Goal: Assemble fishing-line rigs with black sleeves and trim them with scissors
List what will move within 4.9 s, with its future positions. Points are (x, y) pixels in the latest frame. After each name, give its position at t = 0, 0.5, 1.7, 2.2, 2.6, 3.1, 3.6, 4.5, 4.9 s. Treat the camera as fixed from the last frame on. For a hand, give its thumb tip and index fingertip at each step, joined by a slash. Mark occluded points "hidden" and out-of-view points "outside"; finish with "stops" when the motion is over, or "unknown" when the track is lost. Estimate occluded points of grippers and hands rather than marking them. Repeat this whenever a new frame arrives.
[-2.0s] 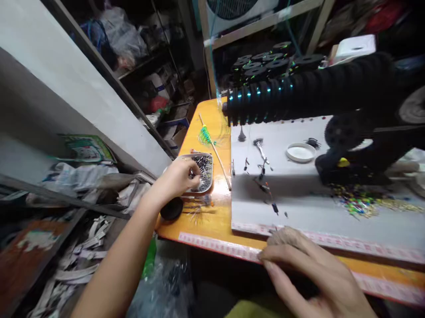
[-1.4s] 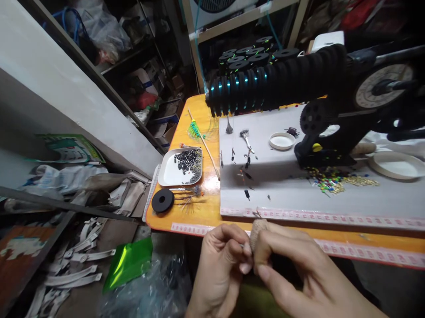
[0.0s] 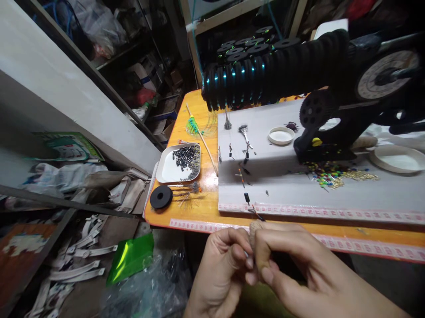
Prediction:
fishing-line rig with black sleeve: (247, 198) (245, 198) hidden hidden hidden (243, 183) (241, 183) (239, 188) (243, 194)
small gold bead fitting: hidden hidden hidden (334, 192) (321, 218) (295, 253) (285, 261) hidden hidden
right hand: (259, 267)/(269, 284) (260, 269)/(270, 285) (295, 206)/(284, 193) (350, 209)/(336, 195) (336, 225)/(327, 221) (297, 249)/(298, 253) (291, 261)/(289, 268) (309, 282)/(310, 296) (303, 260)/(303, 269)

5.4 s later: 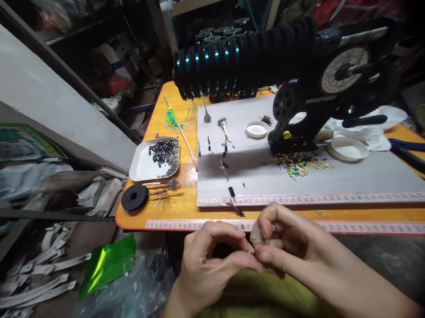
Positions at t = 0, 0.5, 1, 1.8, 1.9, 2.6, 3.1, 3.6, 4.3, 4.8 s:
fishing-line rig with black sleeve: (232, 192) (223, 191) (228, 189) (223, 180) (221, 181) (244, 184) (243, 182) (227, 194) (228, 194) (222, 196)
small gold bead fitting: (254, 251) (251, 247) (249, 248) (249, 234) (249, 233) (267, 218) (263, 221) (258, 224) hidden hidden
left hand: (263, 270)/(244, 238) (261, 270)/(250, 240) (263, 273)/(248, 240) (242, 235)/(242, 225) (240, 230)/(234, 221) (258, 231)/(258, 216) (253, 210)/(267, 197) (243, 223)/(252, 225) (252, 228)/(271, 216) (234, 221)/(241, 227)
right hand: (256, 243)/(263, 245) (252, 237)/(265, 240) (252, 238)/(265, 240) (259, 219)/(252, 221) (263, 223)/(254, 219) (283, 236)/(295, 237) (293, 225)/(293, 229) (272, 220)/(273, 209) (272, 220)/(286, 222) (264, 216)/(273, 211)

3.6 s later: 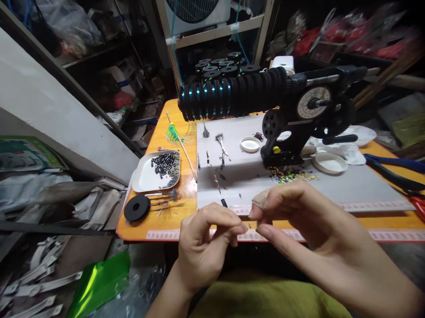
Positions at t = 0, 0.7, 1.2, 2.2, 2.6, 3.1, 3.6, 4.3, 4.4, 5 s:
fishing-line rig with black sleeve: (224, 203) (224, 203) (220, 205) (224, 204) (220, 199) (220, 200) (214, 202) (217, 197) (218, 199) (214, 201)
small gold bead fitting: (250, 229) hidden hidden (248, 224) (237, 220) hidden hidden hidden hidden (233, 221)
left hand: (238, 229)/(244, 229) (246, 234)/(260, 222) (230, 228)/(236, 232) (241, 226)/(246, 227) (231, 215)/(235, 222) (234, 216)/(234, 222) (235, 229)/(240, 225) (232, 219)/(226, 223) (232, 218)/(228, 222) (229, 227)/(230, 218)
right hand: (262, 225)/(261, 215) (263, 226)/(273, 226) (256, 223)/(261, 216) (268, 245)/(253, 242) (256, 222)/(251, 215) (246, 230)/(237, 230) (246, 226)/(244, 230) (244, 223)/(228, 216) (244, 222)/(230, 214) (247, 221)/(241, 223)

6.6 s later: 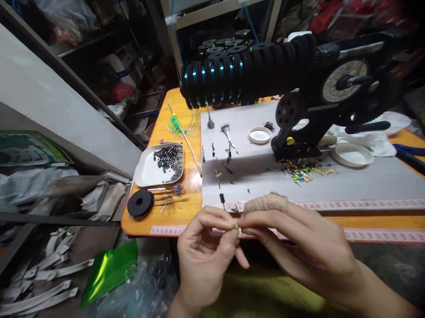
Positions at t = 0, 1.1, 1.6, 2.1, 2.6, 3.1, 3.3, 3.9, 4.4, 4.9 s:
fishing-line rig with black sleeve: (222, 198) (221, 182) (220, 184) (214, 184) (210, 180) (215, 183) (225, 178) (221, 184) (222, 183) (227, 180)
left hand: (233, 231)/(234, 232) (219, 220)/(218, 215) (223, 212)/(223, 212) (205, 210)/(211, 210) (206, 206)/(209, 208) stops
right hand: (256, 227)/(243, 230) (238, 212)/(237, 217) (239, 213)/(237, 218) (233, 212)/(231, 214) (226, 203)/(226, 205) (233, 204)/(232, 206) (234, 204)/(233, 206) (239, 211)/(238, 207) (241, 212)/(238, 207) (240, 214)/(238, 209)

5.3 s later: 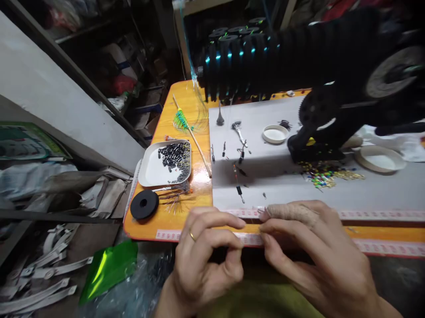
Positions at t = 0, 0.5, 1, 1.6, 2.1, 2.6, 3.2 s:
fishing-line rig with black sleeve: (239, 190) (254, 211) (262, 208) (254, 205) (249, 206) (262, 200) (250, 202)
left hand: (233, 237)/(242, 246) (263, 273)/(269, 278) (237, 261)/(254, 261) (284, 221)/(295, 241) (270, 229)/(285, 238) (287, 239)/(298, 244) (282, 243)/(287, 243)
right hand: (269, 227)/(265, 232) (298, 261)/(293, 272) (302, 268)/(308, 288) (306, 275)/(308, 287) (309, 276)/(303, 285) (303, 263)/(298, 269) (313, 273)/(294, 283)

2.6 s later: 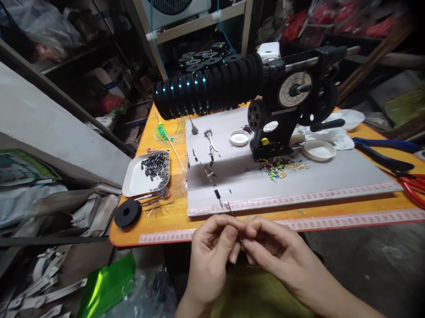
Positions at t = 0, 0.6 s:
right hand: (243, 239)/(244, 246) (255, 247)/(246, 259)

